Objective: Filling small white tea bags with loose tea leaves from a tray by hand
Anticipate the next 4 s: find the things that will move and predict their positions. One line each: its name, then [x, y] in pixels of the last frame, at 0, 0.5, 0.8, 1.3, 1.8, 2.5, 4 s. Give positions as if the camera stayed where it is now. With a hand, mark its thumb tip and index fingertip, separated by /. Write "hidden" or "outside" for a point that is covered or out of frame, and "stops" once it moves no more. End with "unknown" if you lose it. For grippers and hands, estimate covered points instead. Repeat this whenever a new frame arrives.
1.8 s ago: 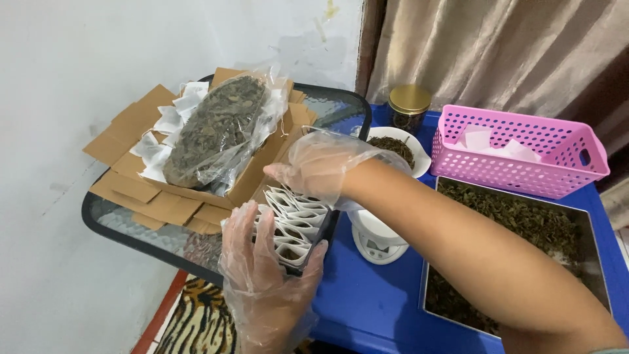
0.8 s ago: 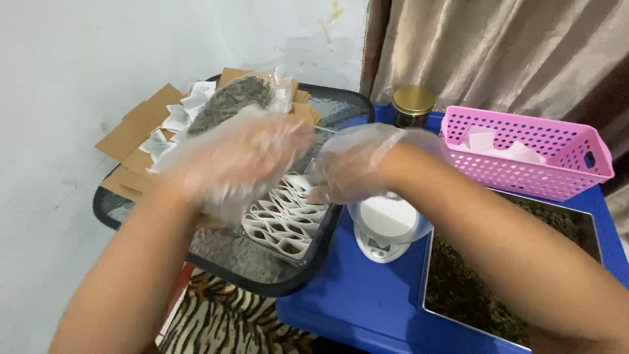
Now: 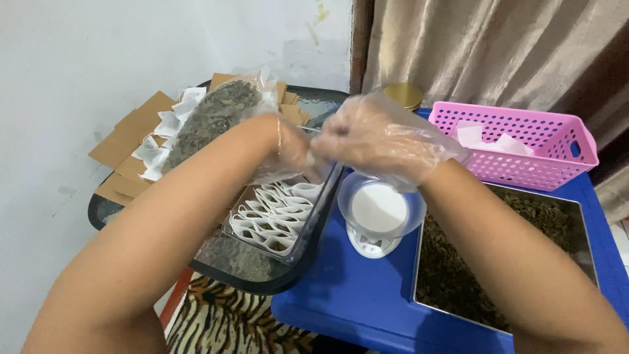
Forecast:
bunch of filled white tea bags: [273, 218] [270, 220] [268, 223] [268, 230] [271, 234] [277, 240] [279, 235]
left hand: [317, 184]/[309, 172] [316, 202]/[307, 190] [309, 207]/[297, 201] [303, 213]/[288, 218] [294, 204]/[288, 207] [288, 191]/[290, 195] [304, 213]/[287, 226]
right hand: [316, 158]/[328, 174] [335, 145]/[328, 143] [336, 144]/[331, 144] [344, 146]/[347, 153] [353, 146]/[344, 157] [337, 129]/[343, 135] [342, 156]/[340, 156]

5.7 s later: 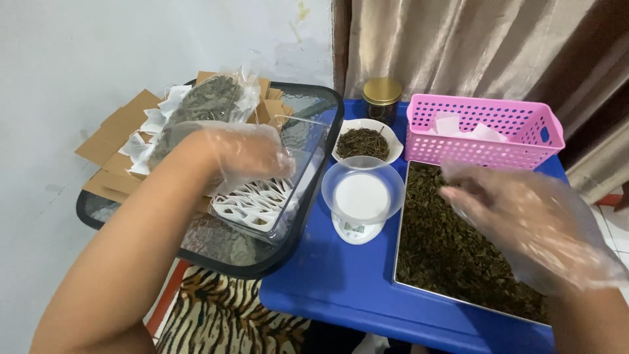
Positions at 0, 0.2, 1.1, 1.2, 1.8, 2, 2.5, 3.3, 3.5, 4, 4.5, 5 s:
left hand: [219, 179]/[259, 166] [293, 173]/[260, 182] [264, 167]/[288, 156] [285, 173]/[272, 152] [465, 311]/[464, 273] [467, 307]/[463, 271] [469, 309]/[461, 271] [494, 271]/[490, 232] [484, 269]/[474, 227] [488, 272]/[467, 227] [478, 234]/[480, 212] [480, 237]/[477, 220]
right hand: [449, 189]/[449, 182] [485, 220]/[476, 203] [558, 265]/[537, 260] [542, 277]/[539, 259] [496, 300]/[490, 264] [494, 297]/[490, 261] [490, 294]/[486, 262] [467, 279]/[481, 242] [465, 279]/[485, 235] [468, 282]/[473, 231] [487, 252]/[486, 213] [493, 247]/[492, 227]

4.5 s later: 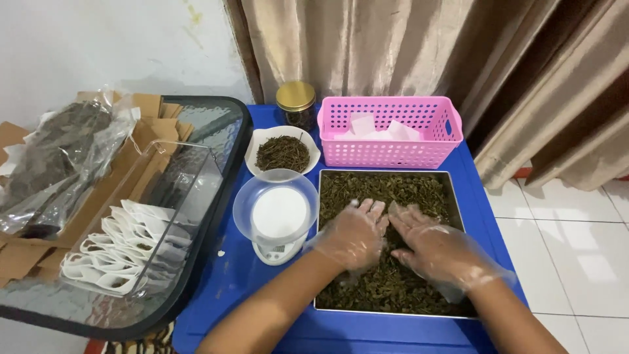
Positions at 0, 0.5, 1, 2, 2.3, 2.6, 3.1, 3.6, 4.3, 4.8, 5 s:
small white tea bag: hidden hidden hidden [385, 161] [370, 197] [372, 208] [368, 229] [376, 221] [370, 224] stops
left hand: [384, 241]/[388, 216] [390, 242]/[390, 223] [355, 213]/[352, 229] [382, 211]/[371, 183] [363, 201]/[357, 194] [365, 214]/[358, 199] [367, 210]/[368, 212] [363, 209]/[362, 208] [365, 210]/[362, 213] [371, 215]/[375, 218] [374, 220]/[374, 213]
right hand: [393, 259]/[393, 218] [397, 255]/[399, 232] [401, 122]/[401, 136] [395, 148]/[396, 139] [376, 198]/[375, 179] [382, 215]/[373, 180] [373, 222]/[370, 216] [382, 208]/[370, 197] [375, 208]/[377, 207] [376, 210]/[371, 201] [378, 206]/[363, 199]

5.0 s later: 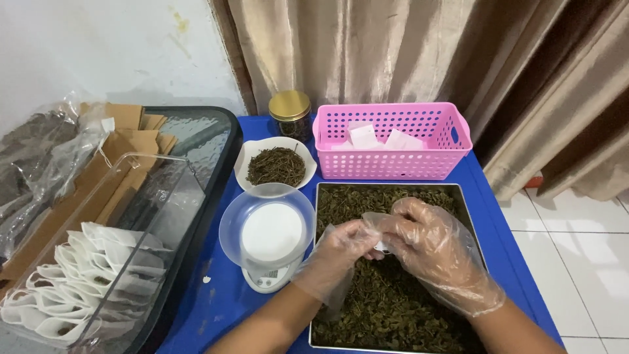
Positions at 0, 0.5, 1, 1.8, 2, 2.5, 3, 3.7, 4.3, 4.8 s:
small white tea bag: [379, 245] [378, 246] [381, 249] [373, 245] [371, 248] [374, 244] [385, 230] [377, 243] [345, 222] [347, 222]
left hand: [381, 238]/[381, 230] [372, 232]/[373, 226] [370, 238]/[373, 243] [359, 230]/[354, 227] [365, 229]/[374, 241] [356, 240]/[368, 228] [386, 258]/[379, 213] [390, 242]/[383, 253] [361, 219]/[359, 218] [364, 219]/[363, 222]
right hand: [385, 223]/[369, 215] [377, 235]/[373, 225] [383, 232]/[368, 222] [381, 233]/[373, 228] [376, 235]/[372, 229] [376, 263]/[362, 245] [378, 232]/[380, 243] [368, 248]/[358, 246] [377, 301]/[350, 241] [391, 257]/[391, 250]

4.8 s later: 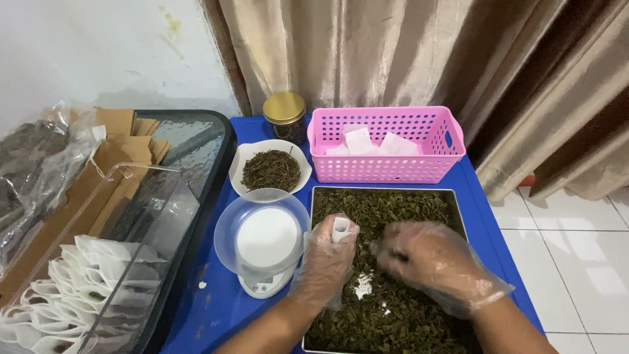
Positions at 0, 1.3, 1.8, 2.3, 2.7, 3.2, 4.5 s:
small white tea bag: [341, 230] [337, 230] [337, 230] [337, 230] [339, 230] [345, 232] [363, 248]
left hand: [357, 227]/[356, 229] [354, 225]/[356, 230] [355, 226]/[355, 230] [356, 226]/[357, 228] [356, 226]/[357, 228] [361, 231]/[362, 233] [377, 254]/[363, 256]
right hand: [384, 264]/[384, 257] [405, 260]/[365, 255] [419, 214]/[409, 201] [399, 252]/[385, 224] [392, 254]/[376, 225] [388, 235]/[380, 229] [390, 237]/[361, 221]

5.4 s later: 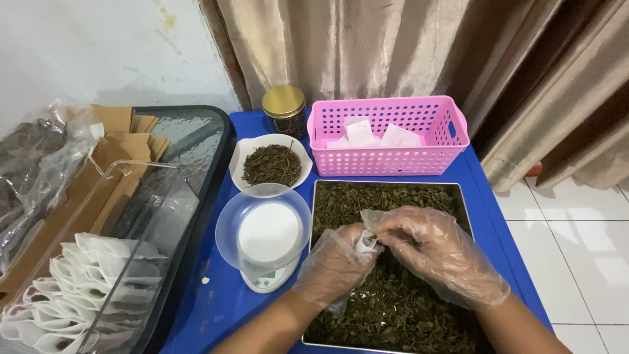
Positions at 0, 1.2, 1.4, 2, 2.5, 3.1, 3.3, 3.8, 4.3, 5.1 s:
small white tea bag: [366, 243] [373, 227] [370, 228] [359, 220] [360, 216] [375, 231] [375, 231] [373, 231] [371, 231] [358, 216]
left hand: [379, 246]/[376, 244] [363, 230]/[365, 229] [356, 225]/[359, 232] [341, 218]/[344, 217] [346, 216]/[347, 218] [359, 231]/[365, 231] [359, 231]/[366, 231] [360, 230]/[367, 232] [357, 231]/[364, 233] [339, 218]/[342, 218]
right hand: [379, 241]/[368, 229] [406, 228]/[381, 217] [390, 225]/[380, 214] [392, 246]/[392, 246] [399, 234]/[388, 231] [394, 220]/[389, 209] [393, 223]/[386, 209] [390, 226]/[378, 211] [387, 234]/[375, 220] [382, 250]/[378, 248]

